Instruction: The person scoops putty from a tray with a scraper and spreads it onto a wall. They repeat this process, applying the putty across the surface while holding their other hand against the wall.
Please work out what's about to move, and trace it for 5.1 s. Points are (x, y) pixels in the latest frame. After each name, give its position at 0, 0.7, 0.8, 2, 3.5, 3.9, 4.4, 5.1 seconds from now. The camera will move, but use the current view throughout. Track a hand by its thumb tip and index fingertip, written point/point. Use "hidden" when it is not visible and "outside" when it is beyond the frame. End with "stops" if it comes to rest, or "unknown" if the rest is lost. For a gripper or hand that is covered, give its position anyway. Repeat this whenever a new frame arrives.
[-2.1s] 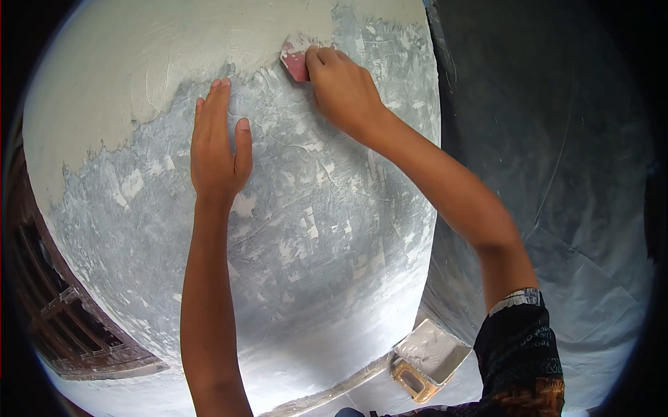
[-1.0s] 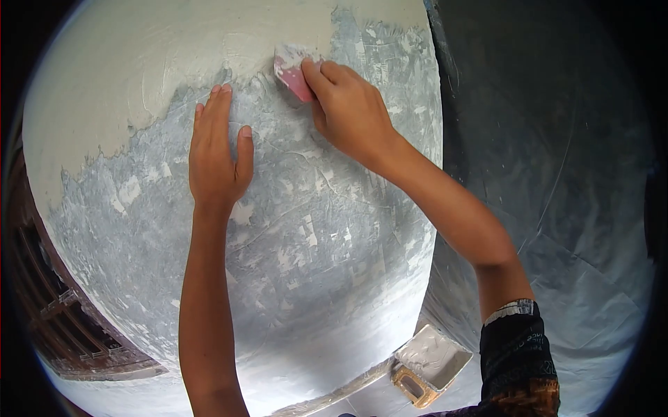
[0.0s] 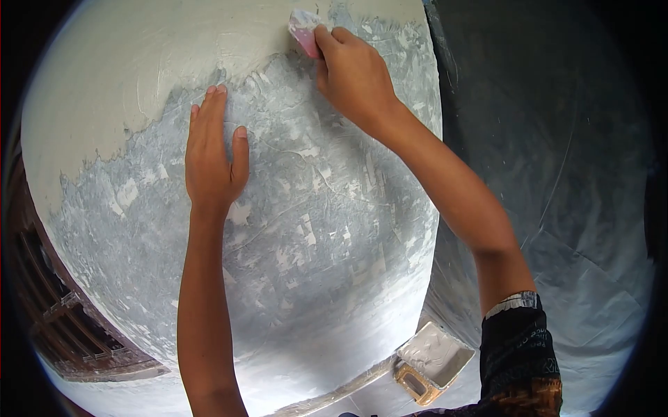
pink putty scraper: (307, 32) (311, 10) (310, 16) (309, 32) (281, 86) (292, 12) (287, 8) (250, 87)
left hand: (231, 126)/(225, 88) (237, 128)/(226, 90) (236, 127)/(226, 90) (238, 128)/(223, 92) (212, 145)/(203, 103) (183, 152)/(174, 111) stops
right hand: (328, 68)/(320, 49) (323, 31)/(324, 12) (328, 35)/(324, 16) (332, 64)/(324, 33) (303, 101)/(301, 88) (300, 38)/(303, 33) (295, 35)/(297, 29) (273, 105)/(267, 89)

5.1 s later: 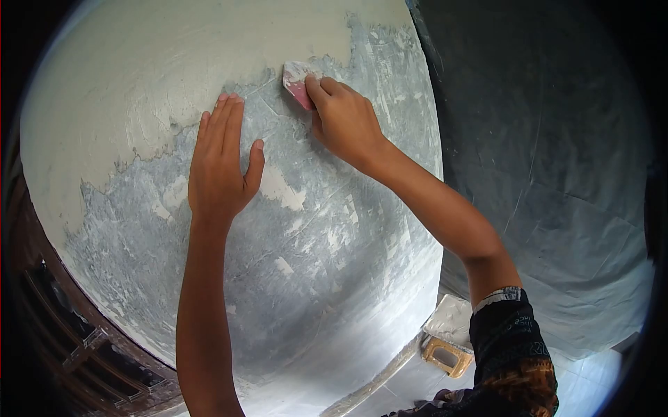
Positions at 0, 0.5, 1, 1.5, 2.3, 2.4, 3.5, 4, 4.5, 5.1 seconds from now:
pink putty scraper: (300, 83) (305, 85) (321, 75) (325, 54) (308, 96) (321, 48) (320, 44) (328, 38) (331, 57) (341, 36)
left hand: (248, 140)/(240, 100) (260, 133)/(254, 91) (281, 110)/(275, 72) (279, 110)/(272, 73) (277, 106)/(268, 68) stops
right hand: (322, 99)/(317, 85) (330, 102)/(324, 80) (342, 92)/(335, 71) (344, 79)/(340, 63) (331, 114)/(324, 86) (338, 81)/(333, 54) (336, 69)/(335, 58) (343, 63)/(339, 52) (345, 80)/(343, 71) (350, 64)/(350, 52)

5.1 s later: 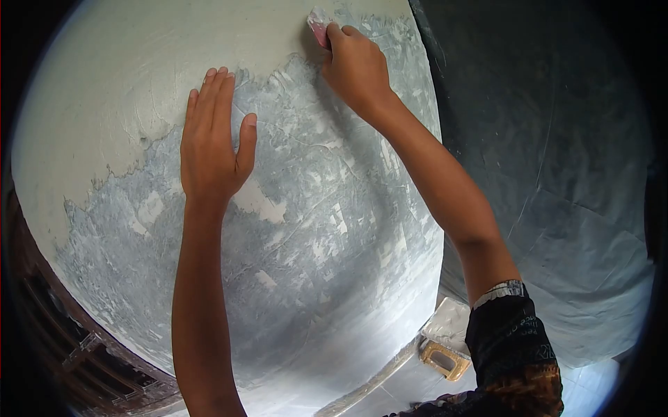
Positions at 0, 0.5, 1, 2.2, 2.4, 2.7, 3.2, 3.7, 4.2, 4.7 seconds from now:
pink putty scraper: (320, 29) (319, 38) (355, 187) (464, 300) (458, 326) (443, 341) (454, 342) (457, 354) (442, 341) (440, 339)
right hand: (333, 61)/(332, 47) (330, 71)/(329, 59) (362, 213)/(355, 206) (465, 305)/(463, 307) (458, 329)/(458, 329) (443, 347)/(442, 348) (451, 347)/(451, 348) (463, 360)/(462, 358) (449, 343)/(447, 343) (445, 342)/(444, 341)

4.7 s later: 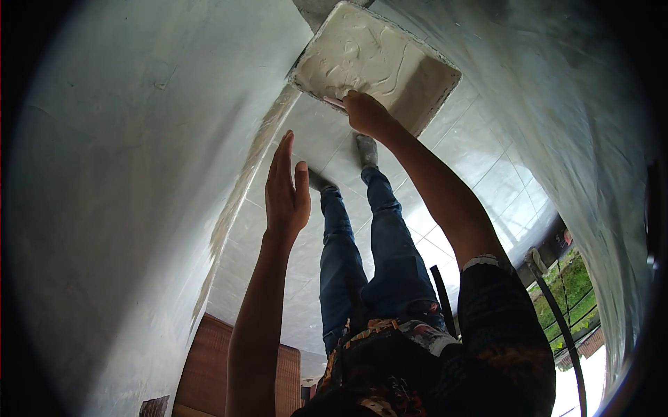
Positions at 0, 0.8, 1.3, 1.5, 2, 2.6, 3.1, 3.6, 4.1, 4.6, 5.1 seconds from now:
pink putty scraper: (336, 101) (343, 99) (353, 93) (352, 102) (349, 120) (370, 131) (376, 143) (362, 120) (346, 91) (337, 88) (353, 96)
right hand: (350, 109)/(346, 105) (356, 106)/(351, 98) (367, 103)/(363, 97) (364, 105)/(363, 101) (360, 136)/(359, 132) (368, 135)/(370, 134) (388, 157)/(388, 155) (375, 127)/(377, 126) (358, 99)/(359, 98) (348, 91)/(345, 86) (363, 96)/(363, 95)

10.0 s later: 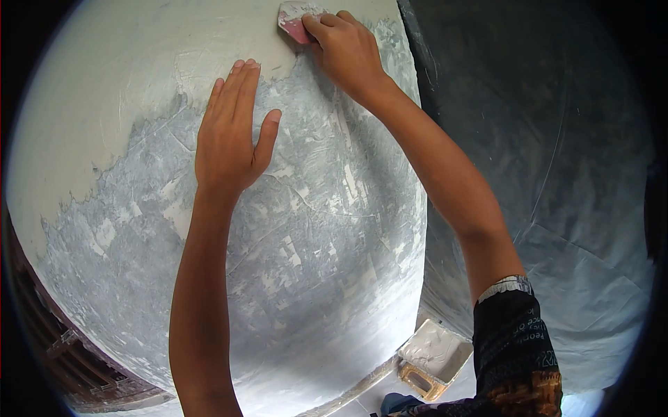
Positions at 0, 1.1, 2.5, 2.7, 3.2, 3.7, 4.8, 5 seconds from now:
pink putty scraper: (297, 22) (320, 76) (297, 88) (301, 23) (298, 21) (311, 29) (300, 81) (311, 18)
right hand: (319, 47)/(309, 29) (335, 91)/(332, 79) (315, 105)/(306, 81) (316, 53)/(314, 44) (318, 54)/(309, 36) (327, 55)/(318, 36) (317, 93)/(314, 80) (325, 49)/(322, 34)

